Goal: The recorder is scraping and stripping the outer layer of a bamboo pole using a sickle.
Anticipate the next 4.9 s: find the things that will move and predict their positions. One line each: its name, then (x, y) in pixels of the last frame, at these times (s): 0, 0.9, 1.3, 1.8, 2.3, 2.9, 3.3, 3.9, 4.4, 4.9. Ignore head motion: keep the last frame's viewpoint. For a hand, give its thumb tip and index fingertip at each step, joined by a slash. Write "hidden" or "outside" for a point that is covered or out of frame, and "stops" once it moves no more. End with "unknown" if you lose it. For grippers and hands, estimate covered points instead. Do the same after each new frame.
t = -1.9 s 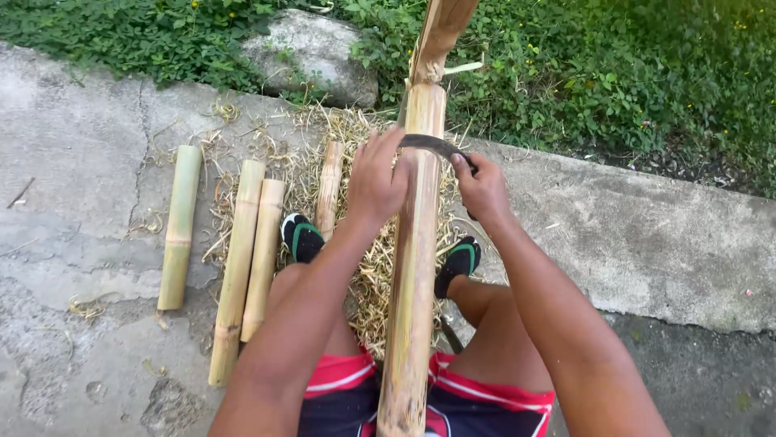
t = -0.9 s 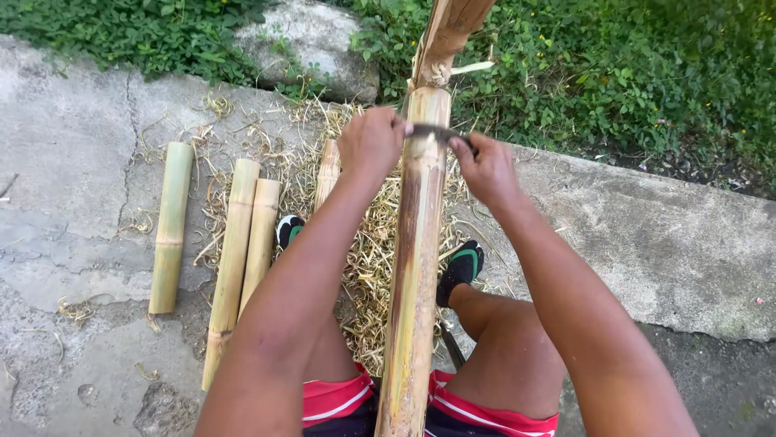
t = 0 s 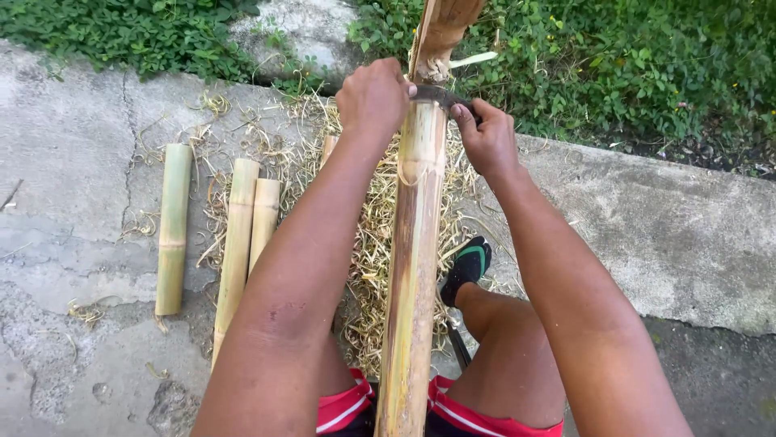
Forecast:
curved metal sickle: (446, 98) (448, 116) (451, 93) (449, 154) (436, 265) (432, 236) (440, 169) (437, 211) (426, 379) (435, 206)
left hand: (414, 84)/(396, 88) (415, 107)/(400, 112) (427, 76)/(407, 80) (414, 145)/(396, 147) (399, 256)/(384, 268) (390, 237)/(381, 242) (401, 167)/(393, 171) (396, 206)/(385, 212) (376, 379)/(369, 381) (394, 208)/(383, 214)
right hand: (455, 105)/(462, 118) (458, 125)/(460, 142) (461, 108)/(461, 124) (454, 162)/(456, 174) (447, 268)/(450, 279) (443, 244)/(452, 250) (451, 177)/(464, 192) (448, 219)/(459, 229) (439, 373)/(446, 370) (441, 218)/(461, 229)

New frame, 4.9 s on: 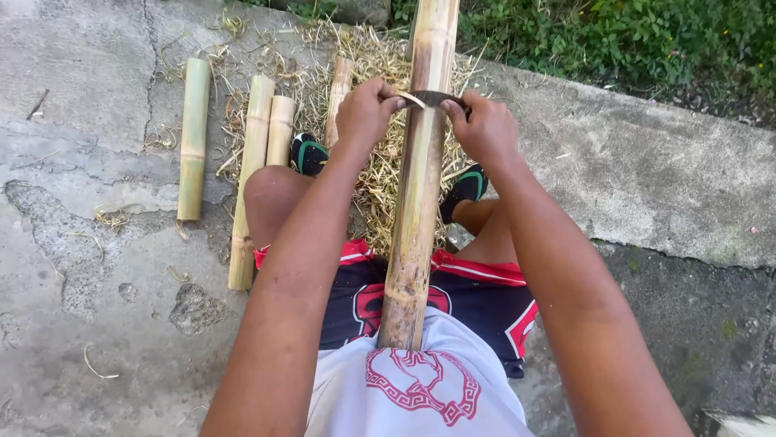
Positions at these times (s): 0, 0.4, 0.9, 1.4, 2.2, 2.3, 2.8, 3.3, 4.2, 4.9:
curved metal sickle: (439, 100) (430, 170) (435, 163) (431, 191) (483, 206) (487, 207) (486, 195) (462, 124) outside (444, 70)
long thick bamboo pole: (420, 168) (420, 168) (420, 168) (420, 168) (422, 178) (418, 181) (412, 184) (416, 168) stops
left hand: (401, 104)/(391, 110) (389, 170)/(379, 173) (395, 164)/(388, 166) (391, 186)/(381, 191) (438, 219)/(400, 184) (431, 217)/(405, 187) (424, 216)/(404, 192) (366, 124)/(331, 106) outside (401, 69)/(392, 80)
right hand: (444, 107)/(461, 123) (435, 175)/(455, 187) (446, 173)/(461, 188) (440, 197)/(459, 210) (499, 239)/(480, 254) (502, 243)/(481, 257) (500, 231)/(479, 247) (482, 143)/(476, 163) outside/(480, 4) (450, 76)/(460, 97)

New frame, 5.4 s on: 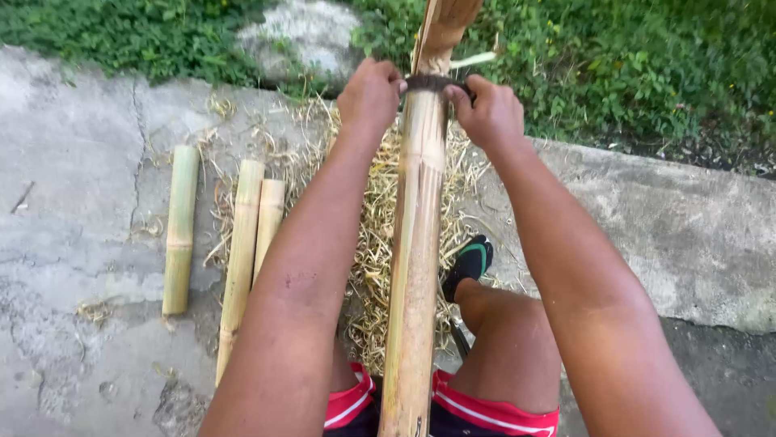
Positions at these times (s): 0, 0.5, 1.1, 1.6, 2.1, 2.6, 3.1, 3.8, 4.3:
curved metal sickle: (439, 83) (432, 147) (423, 273) (429, 216) (422, 159) (422, 235) (424, 318) (423, 185) (418, 263)
left hand: (403, 91)/(397, 96) (396, 143)/(388, 148) (381, 271)/(377, 278) (385, 217)/(386, 223) (387, 154)/(378, 158) (382, 233)/(372, 237) (380, 322)/(378, 319) (383, 177)/(386, 180) (378, 260)/(380, 260)
right hand: (448, 93)/(465, 109) (439, 152)/(452, 165) (429, 281)/(446, 288) (440, 223)/(456, 238) (431, 163)/(453, 174) (428, 243)/(449, 251) (435, 327)/(448, 333) (427, 190)/(448, 197) (425, 271)/(449, 279)

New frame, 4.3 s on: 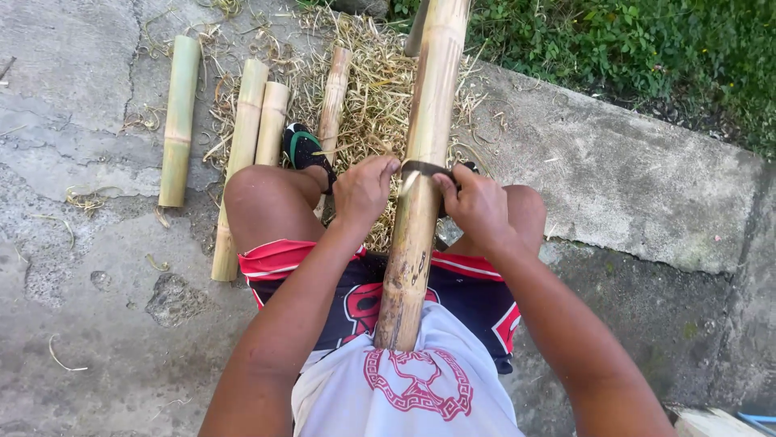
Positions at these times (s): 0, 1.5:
curved metal sickle: (430, 170) (429, 193)
left hand: (395, 162)/(395, 166) (389, 187)/(390, 188)
right hand: (437, 177)/(456, 189) (432, 199)/(453, 211)

